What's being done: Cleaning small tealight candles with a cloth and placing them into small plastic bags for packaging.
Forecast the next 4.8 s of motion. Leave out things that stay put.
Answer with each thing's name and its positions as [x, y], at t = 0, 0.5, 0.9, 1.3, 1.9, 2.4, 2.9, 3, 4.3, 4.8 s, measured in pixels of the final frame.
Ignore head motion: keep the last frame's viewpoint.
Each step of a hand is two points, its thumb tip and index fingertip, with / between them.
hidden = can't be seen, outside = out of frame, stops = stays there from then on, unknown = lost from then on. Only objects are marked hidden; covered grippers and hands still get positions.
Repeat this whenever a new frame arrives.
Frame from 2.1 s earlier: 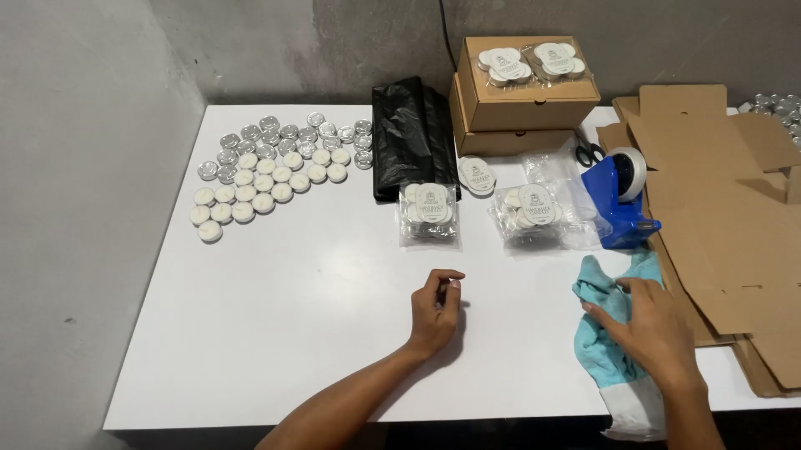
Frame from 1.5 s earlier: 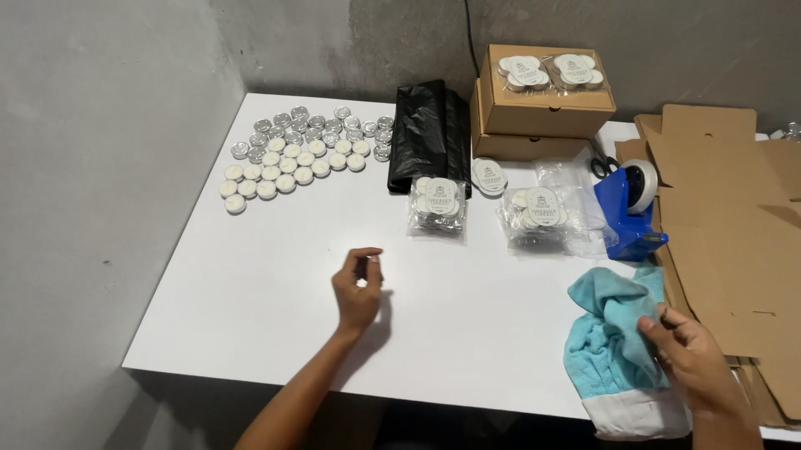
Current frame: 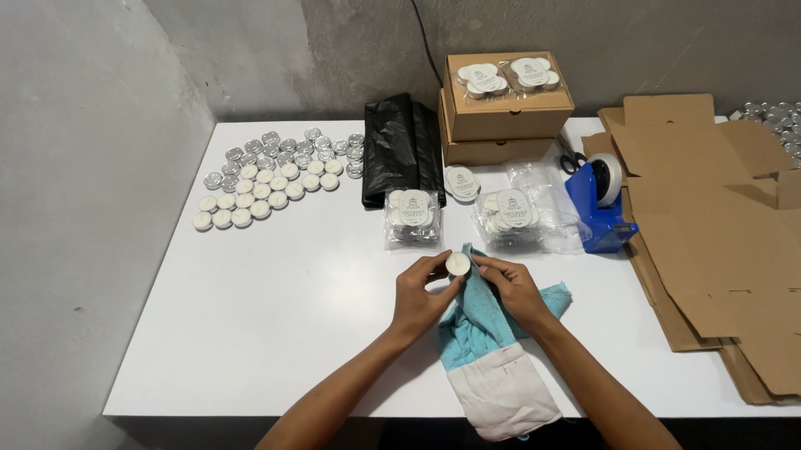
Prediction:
white tealight candle: [458, 264] [463, 272] stops
left hand: [463, 276]/[449, 250] [468, 287]/[455, 261] [463, 289]/[452, 262] [465, 291]/[455, 264] [464, 292]/[454, 264] stops
right hand: [482, 267]/[468, 258] [479, 285]/[470, 267] [477, 288]/[472, 277] [474, 290]/[466, 274] [475, 291]/[469, 276] [473, 291]/[466, 274] [479, 289]/[474, 279] [473, 294]/[469, 278] [475, 294]/[467, 275] [480, 285]/[476, 275]

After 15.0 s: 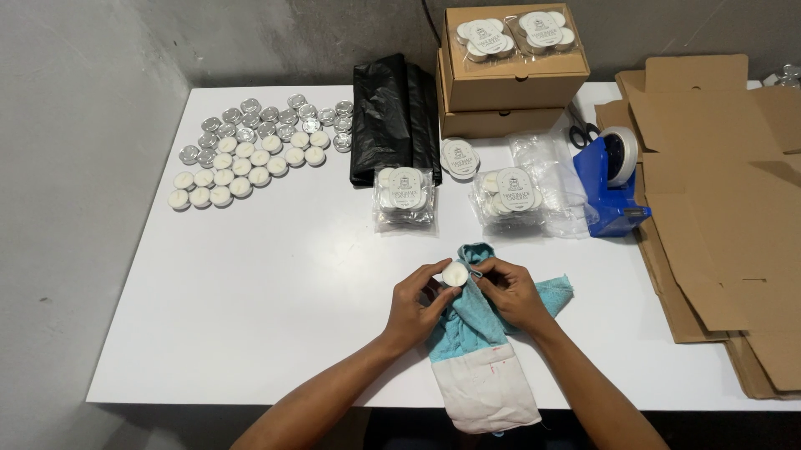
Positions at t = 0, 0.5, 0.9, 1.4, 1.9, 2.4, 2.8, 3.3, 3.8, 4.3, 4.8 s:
left hand: [458, 288]/[449, 260] [460, 289]/[450, 259] [459, 289]/[450, 259] [459, 286]/[435, 251] [458, 290]/[448, 260] [459, 290]/[447, 262] [458, 291]/[447, 262] [459, 292]/[447, 263] [460, 294]/[454, 264] [460, 298]/[449, 271] [462, 297]/[450, 273]

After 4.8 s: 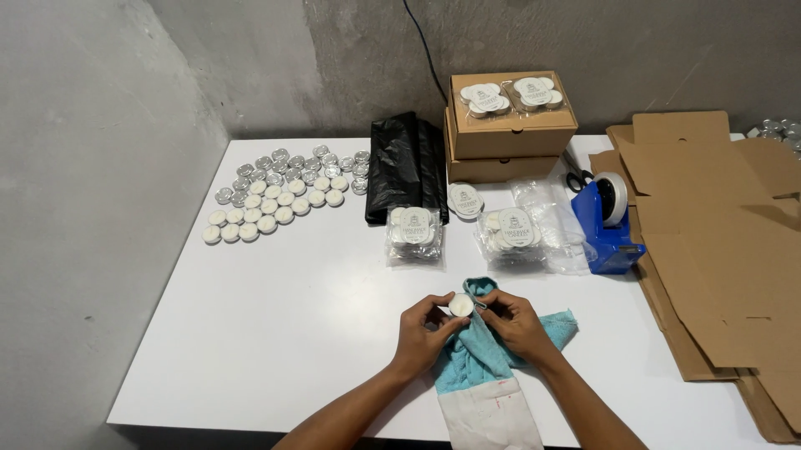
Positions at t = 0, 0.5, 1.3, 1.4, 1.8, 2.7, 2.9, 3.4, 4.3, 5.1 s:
turquoise and white cloth: [483, 373] [483, 368] [480, 368] [480, 369] [480, 368] [484, 364] [481, 359] [480, 351] [480, 356] [481, 358]
white tealight candle: [461, 305] [434, 276] stops
white tealight candle: [248, 231] [248, 231] [248, 231] [248, 231] [248, 231] [312, 256] [416, 273] [462, 284] stops
left hand: [467, 322]/[455, 299] [443, 286]/[425, 269] [366, 248]/[355, 249] [317, 238]/[308, 238] [268, 238]/[241, 228] [320, 263]/[298, 244] [427, 285]/[410, 260] [469, 298]/[458, 267] [465, 303]/[456, 278] [465, 302]/[456, 276]
right hand: [477, 309]/[475, 309] [476, 308]/[474, 305] [476, 309]/[470, 305] [475, 310]/[469, 305] [470, 309]/[468, 306] [474, 305]/[469, 299] [473, 298]/[469, 292] [472, 294]/[465, 273] [477, 298]/[474, 288] [479, 299]/[476, 290]

